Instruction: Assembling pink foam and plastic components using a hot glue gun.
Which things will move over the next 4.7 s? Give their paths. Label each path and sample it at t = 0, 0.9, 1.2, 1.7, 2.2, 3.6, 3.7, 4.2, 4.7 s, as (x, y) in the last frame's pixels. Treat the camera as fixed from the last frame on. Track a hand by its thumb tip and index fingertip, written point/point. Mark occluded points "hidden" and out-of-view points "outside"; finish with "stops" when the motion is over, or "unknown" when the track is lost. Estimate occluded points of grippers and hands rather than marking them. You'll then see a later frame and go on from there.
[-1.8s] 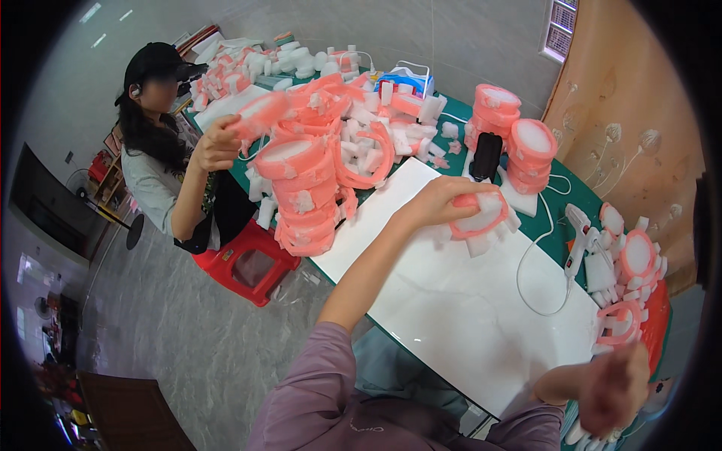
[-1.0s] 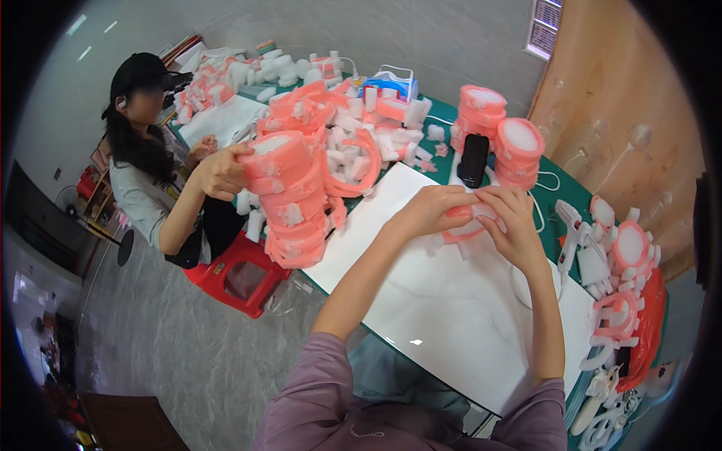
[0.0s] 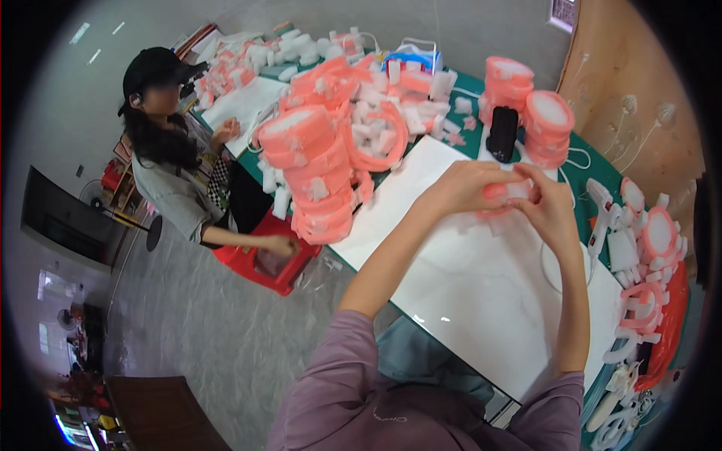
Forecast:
pink foam ring with white tabs: (508, 194) (492, 194) (490, 194) (486, 172) (465, 141) (501, 167) (503, 166) (510, 169) (501, 160)
left hand: (504, 204)/(515, 178) (492, 200)/(510, 176) (492, 201)/(509, 176) (480, 172)/(483, 139) (447, 130)/(440, 106) (468, 212)/(474, 126) (467, 213)/(477, 126) (457, 184)/(485, 134) (469, 155)/(470, 127)
right hand: (512, 204)/(518, 168) (503, 199)/(512, 171) (498, 199)/(508, 169) (537, 183)/(543, 147) (533, 192)/(547, 145) (530, 224)/(549, 140) (529, 224)/(549, 141) (535, 224)/(553, 141) (531, 217)/(549, 132)

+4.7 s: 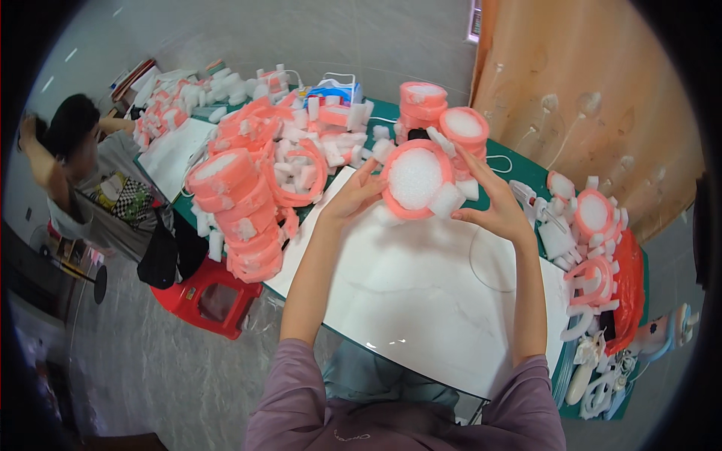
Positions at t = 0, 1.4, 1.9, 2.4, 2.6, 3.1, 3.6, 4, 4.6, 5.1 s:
pink foam ring with white tabs: (416, 178) (218, 120) (227, 120) stops
pink foam ring with white center: (219, 175) (219, 175) (219, 178) (218, 174) (210, 168) (382, 152) (444, 274) (391, 251) (428, 234) (415, 233)
left hand: (383, 178)/(385, 152) (234, 89)/(220, 93) (258, 164)/(246, 136) (238, 174)/(229, 145) (234, 168)/(225, 138) (339, 189)/(409, 122) (425, 314)/(477, 272) (399, 250)/(381, 215) (405, 199)/(395, 206) (385, 232)/(372, 206)
right hand: (450, 226)/(458, 145) (497, 219)/(499, 190) (528, 238)/(534, 214) (530, 246)/(538, 224) (531, 250)/(538, 230) outside outside (591, 374)/(593, 363) (447, 260)/(458, 223) (433, 236)/(433, 212)

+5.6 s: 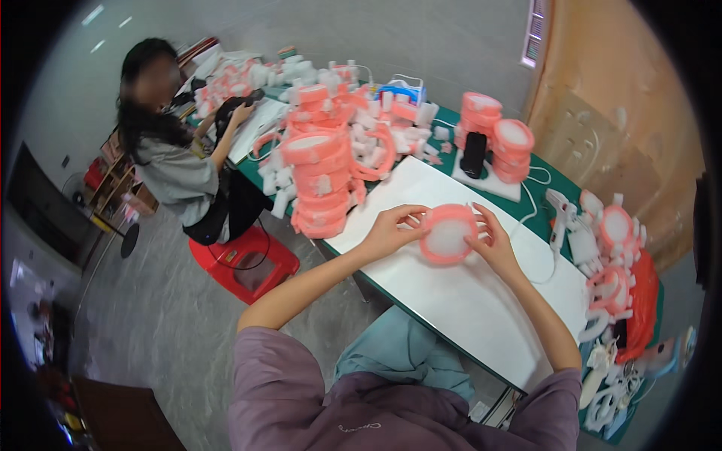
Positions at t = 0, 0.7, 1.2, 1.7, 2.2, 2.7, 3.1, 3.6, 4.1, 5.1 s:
pink foam ring with white center: (448, 235) (476, 247) (385, 200) (265, 201) (396, 203) (452, 238) (445, 237) (400, 213) (420, 219) (467, 197)
left hand: (425, 234)/(426, 210) (460, 275)/(454, 250) (368, 255)/(342, 248) (246, 236)/(225, 226) (370, 227)/(348, 201) (428, 272)/(407, 238) (417, 267)/(394, 236) (382, 249)/(373, 240) (397, 255)/(401, 250) (451, 192)/(449, 161)
right hand: (463, 241)/(469, 212) (489, 249)/(483, 236) (510, 261)/(510, 264) (500, 421)/(502, 424) (491, 345)/(498, 343) (478, 245)/(493, 244) (485, 243)/(496, 251) (489, 398)/(500, 403) (504, 447)/(507, 443) (553, 231)/(568, 229)

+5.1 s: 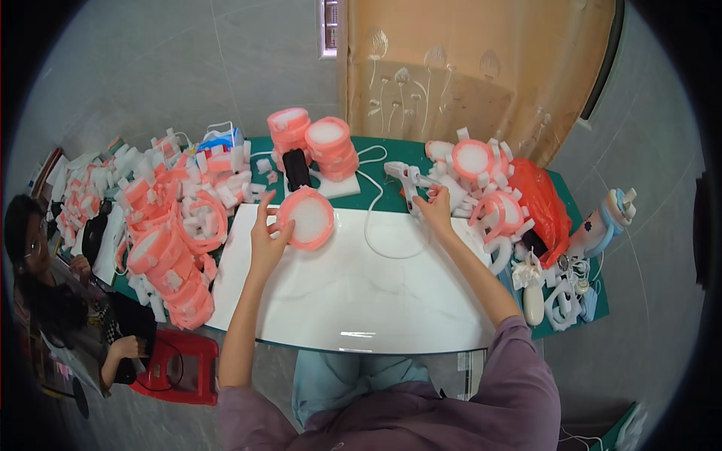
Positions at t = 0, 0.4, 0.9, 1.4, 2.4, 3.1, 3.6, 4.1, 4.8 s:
pink foam ring with white center: (306, 220) (298, 217) (306, 216) (309, 219) (301, 216) (267, 203) (281, 210) (298, 224) (302, 226)
white hot glue gun: (406, 177) (408, 177) (355, 222) (355, 227) (354, 228) (351, 219) (410, 170) stops
left hand: (288, 225)/(273, 196) (291, 231)/(286, 210) (309, 231)/(301, 211) (309, 234)/(305, 215) (305, 229)/(300, 211) (268, 221)/(263, 199) (282, 224)/(271, 205) (298, 233)/(292, 214) (303, 237)/(298, 219)
right hand: (412, 199)/(427, 189) (401, 192)/(405, 191) (356, 236)/(355, 225) (358, 247)/(359, 236) (359, 246)/(364, 238) (356, 237)/(360, 229) (406, 189)/(409, 185) (410, 193)/(421, 192) (438, 214)/(444, 195)

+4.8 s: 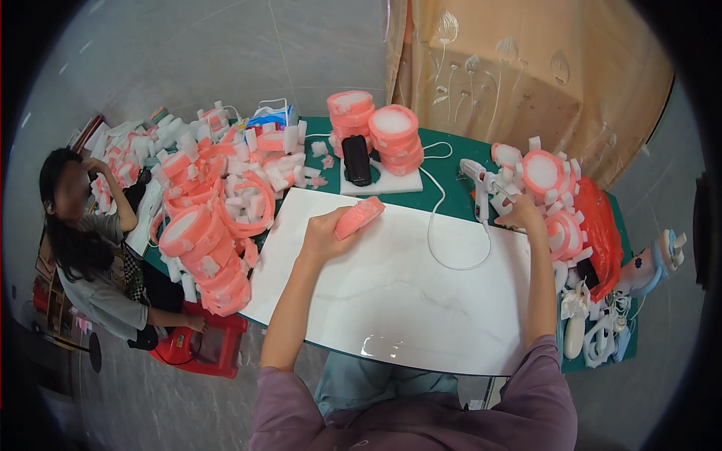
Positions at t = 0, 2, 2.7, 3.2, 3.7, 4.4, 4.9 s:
pink foam ring with white center: (359, 218) (340, 217) (356, 218) (366, 219) (370, 219) (367, 222) (375, 222)
small white foam block: hidden (286, 97) (365, 202) (376, 207) (380, 213) (377, 218) (385, 217)
left hand: (357, 230)/(355, 209) (350, 219)/(343, 205) (364, 225)/(357, 208) (371, 230)/(368, 213) (374, 232)/(371, 216) (376, 233)/(374, 199) (384, 232)/(384, 201)
right hand: (499, 224)/(508, 204) (292, 136)/(296, 108) (378, 215)/(369, 195) (389, 219)/(378, 201) (392, 226)/(390, 215) (385, 229)/(381, 213) (396, 225)/(387, 208)

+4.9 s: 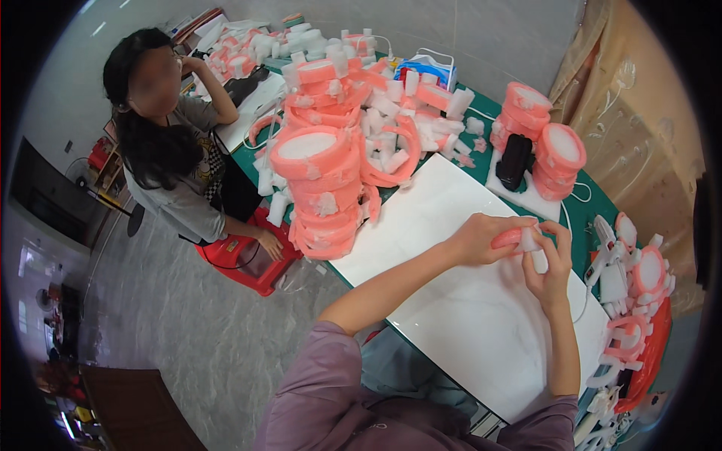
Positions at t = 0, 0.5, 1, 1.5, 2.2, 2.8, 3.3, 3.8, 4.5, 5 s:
pink foam ring with white center: (516, 239) (517, 247) (513, 247) (513, 245) (510, 242) (505, 237) (502, 233) (503, 237) (516, 239) (520, 237)
left hand: (516, 252)/(532, 223) (518, 254)/(536, 237) (510, 254)/(529, 235) (500, 253)/(523, 230) (500, 252)/(519, 228) (506, 245)/(518, 218) (503, 246)/(513, 217) (504, 248)/(522, 217) (519, 245)/(527, 216) (520, 246)/(531, 218)
right hand: (532, 252)/(536, 234) (538, 238)/(544, 230) (536, 237)/(537, 229) (542, 230)/(545, 230) (630, 248)/(636, 233) (525, 253)/(527, 230) (519, 253)/(523, 229) (519, 255)/(523, 233) (528, 250)/(530, 223) (530, 249)/(533, 225)

